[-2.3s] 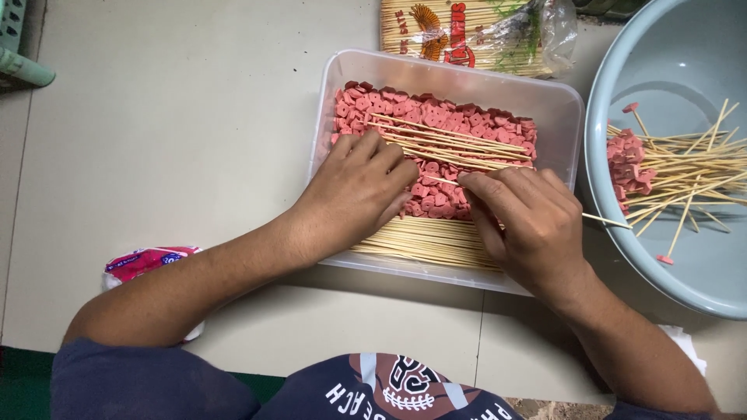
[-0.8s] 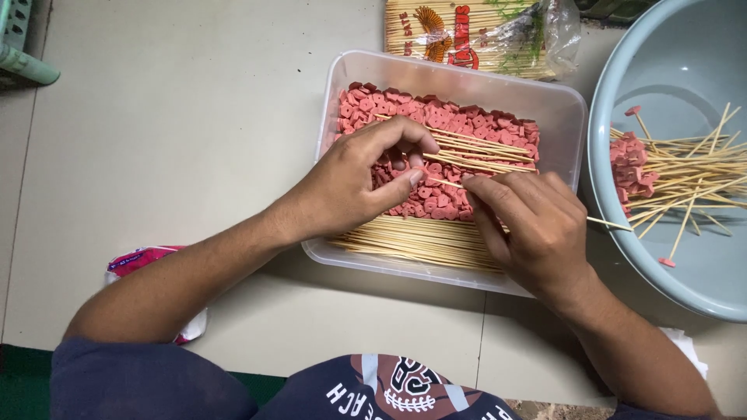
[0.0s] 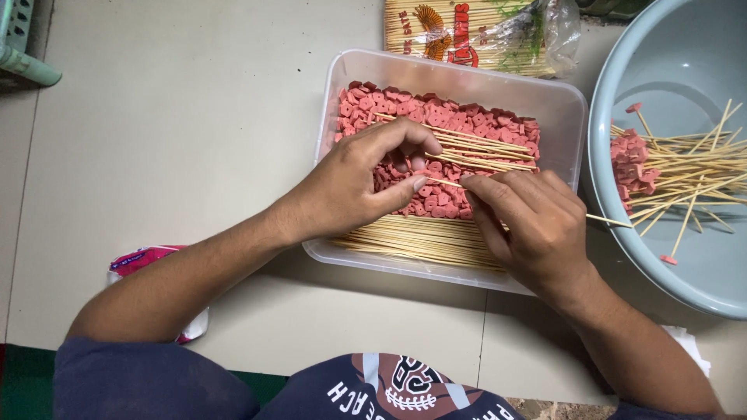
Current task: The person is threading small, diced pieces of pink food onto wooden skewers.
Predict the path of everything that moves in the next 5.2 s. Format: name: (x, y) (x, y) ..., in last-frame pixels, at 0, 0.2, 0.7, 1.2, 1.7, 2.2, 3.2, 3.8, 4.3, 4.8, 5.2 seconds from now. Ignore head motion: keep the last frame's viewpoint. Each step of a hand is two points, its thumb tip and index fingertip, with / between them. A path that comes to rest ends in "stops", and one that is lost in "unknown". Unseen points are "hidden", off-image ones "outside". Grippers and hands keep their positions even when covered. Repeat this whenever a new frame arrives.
wooden skewer: (529, 202) (530, 201) (530, 201) (533, 201) (533, 200) (526, 197) (461, 142) (458, 141) hidden hidden hidden
small pink food piece: (411, 167) (411, 166) (412, 167) (424, 176) (427, 181) (424, 174) hidden hidden hidden hidden hidden
left hand: (419, 183)/(432, 152) (418, 181)/(433, 153) (422, 183)/(433, 154) (416, 177)/(434, 155) (419, 182)/(439, 160) (418, 176)/(437, 154) (366, 123)/(377, 105) (366, 126)/(372, 113) (368, 131)/(372, 111) (370, 123)/(375, 103) (403, 186)/(406, 164)
right hand: (476, 192)/(468, 181) (474, 194)/(469, 180) (477, 194)/(471, 180) (476, 189)/(469, 179) (476, 190)/(470, 180) (476, 189)/(473, 179) (500, 161)/(487, 142) (496, 176)/(484, 144) (492, 175)/(482, 146) (486, 171)/(475, 147) (482, 172)/(478, 157)

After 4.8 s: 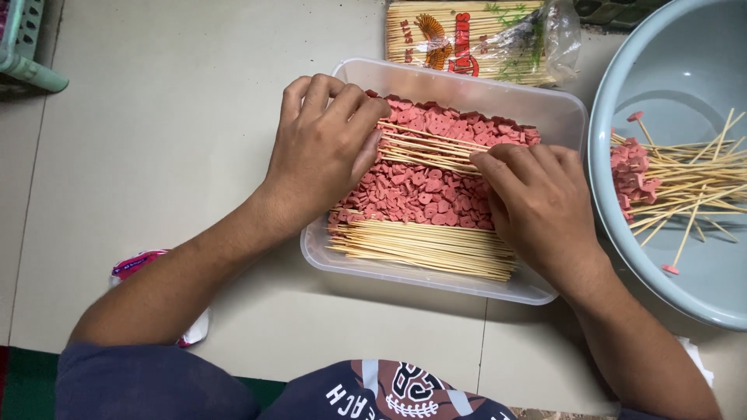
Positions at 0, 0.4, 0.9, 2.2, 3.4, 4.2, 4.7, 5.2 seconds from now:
wooden skewer: hidden hidden hidden hidden (505, 194) (522, 185) stops
left hand: (373, 129)/(379, 109) (406, 191)/(409, 169) (410, 226)/(406, 213) (392, 241)/(388, 226) (413, 196)/(421, 185) (400, 212)/(419, 198) (393, 200)/(409, 193) (394, 202)/(410, 196)
right hand: (488, 177)/(477, 152) (484, 178)/(480, 163) (461, 215)/(450, 197) (448, 247)/(452, 232) (476, 196)/(471, 182) (492, 176)/(487, 168) (490, 181)/(485, 173) (488, 181)/(484, 173)

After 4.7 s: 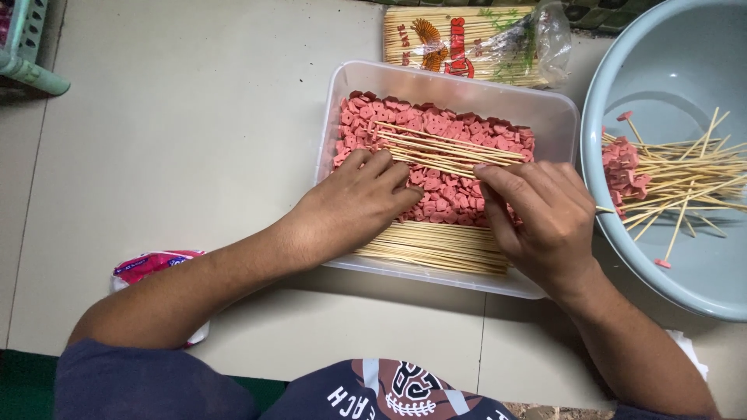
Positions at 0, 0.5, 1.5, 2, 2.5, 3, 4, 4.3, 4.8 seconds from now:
wooden skewer: (515, 186) (513, 186) (517, 186) (514, 186) (512, 190) (514, 192) (459, 151) (453, 149) hidden
left hand: (389, 203)/(405, 196) (390, 205)/(406, 199) (408, 170)/(422, 156) (408, 173)/(420, 157) (418, 180)/(425, 154) (408, 177)/(408, 169) (362, 131)/(360, 119) (358, 134)/(355, 122) (360, 136)/(354, 125)
right hand: (485, 183)/(480, 175) (482, 183)/(479, 175) (487, 180)/(482, 172) (486, 181)/(480, 175) (479, 183)/(474, 177) (481, 184)/(473, 180) (498, 175)/(490, 158) (495, 179)/(481, 154) (492, 181)/(482, 155)

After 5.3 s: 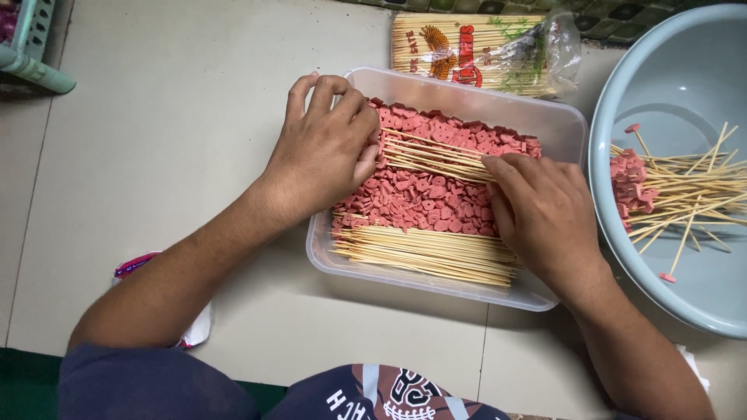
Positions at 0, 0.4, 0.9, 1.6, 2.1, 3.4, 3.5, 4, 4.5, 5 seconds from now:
wooden skewer: hidden hidden hidden hidden hidden (506, 198) (507, 195) (526, 219) (544, 215) (544, 216)
left hand: (369, 143)/(365, 123) (371, 138)/(380, 110) (419, 221)/(431, 204) (405, 251)/(412, 224) (396, 253)/(405, 231) (412, 180)/(408, 171) (410, 178)/(408, 170) (423, 205)/(420, 197) (411, 223)/(423, 213) (400, 218)/(418, 214)
right hand: (494, 185)/(491, 157) (496, 180)/(490, 157) (486, 207)/(479, 201) (450, 241)/(449, 236) (451, 255)/(452, 247) (492, 198)/(479, 185) (496, 192)/(485, 183) (475, 212)/(464, 207) (488, 201)/(478, 186) (485, 202)/(474, 191)

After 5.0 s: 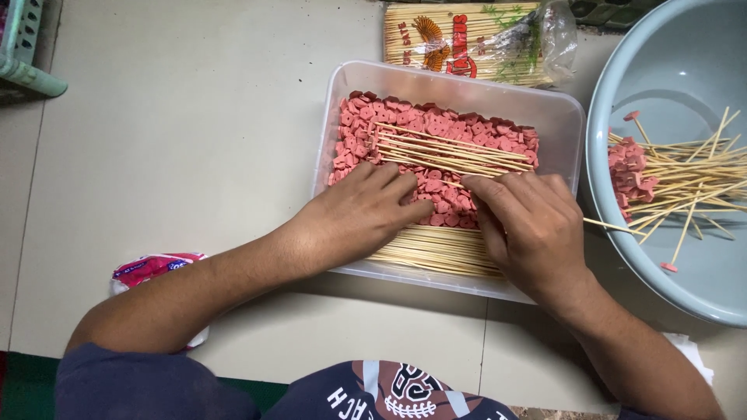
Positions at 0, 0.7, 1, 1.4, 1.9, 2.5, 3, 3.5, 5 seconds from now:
wooden skewer: (542, 208) (542, 208) (543, 209) (534, 207) (535, 206) (540, 205) (548, 205) (537, 208) (479, 145)
small pink food piece: hidden hidden hidden (426, 181) (431, 182) (435, 184) (434, 189) (434, 193) (388, 122)
left hand: (396, 214)/(415, 209) (397, 211)/(414, 215) (409, 218)/(411, 210) (412, 183)/(425, 182) (413, 187)/(429, 187) (412, 192)/(438, 182) (417, 215)/(447, 148) (415, 194)/(413, 185) (378, 124)/(370, 124)
right hand: (481, 195)/(470, 185) (475, 201)/(468, 190) (477, 199)/(469, 189) (478, 199)/(468, 191) (478, 198)/(468, 191) (481, 197)/(471, 188) (492, 193)/(479, 173) (473, 201)/(464, 187) (513, 161)/(499, 139)

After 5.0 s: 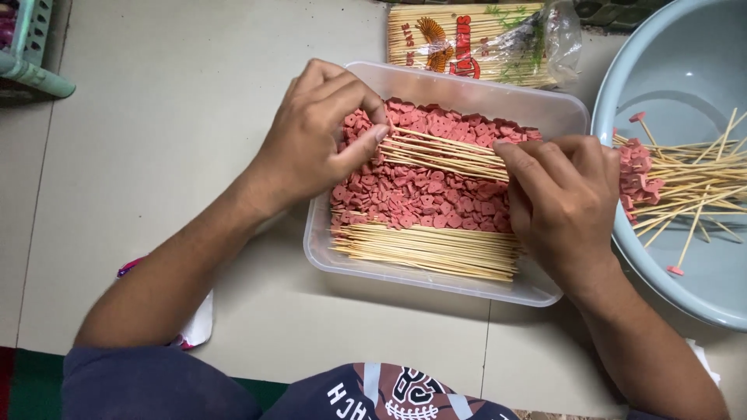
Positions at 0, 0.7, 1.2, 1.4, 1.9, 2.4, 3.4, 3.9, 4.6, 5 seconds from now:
wooden skewer: (481, 147) (460, 146) hidden hidden hidden hidden hidden hidden hidden hidden
left hand: (379, 126)/(371, 126) (370, 123)/(360, 110) (369, 125)/(357, 112) (368, 126)/(356, 114) (367, 127)/(355, 118) (373, 120)/(373, 100) (413, 242)/(412, 227) (398, 249)/(398, 234) (397, 246)/(397, 233) (400, 241)/(396, 230)
right hand: (515, 163)/(501, 141) (501, 171)/(491, 147) (497, 180)/(489, 146) (498, 181)/(488, 147) (498, 178)/(490, 147) (488, 173)/(489, 141) (445, 241)/(451, 237) (449, 248)/(450, 245) stops

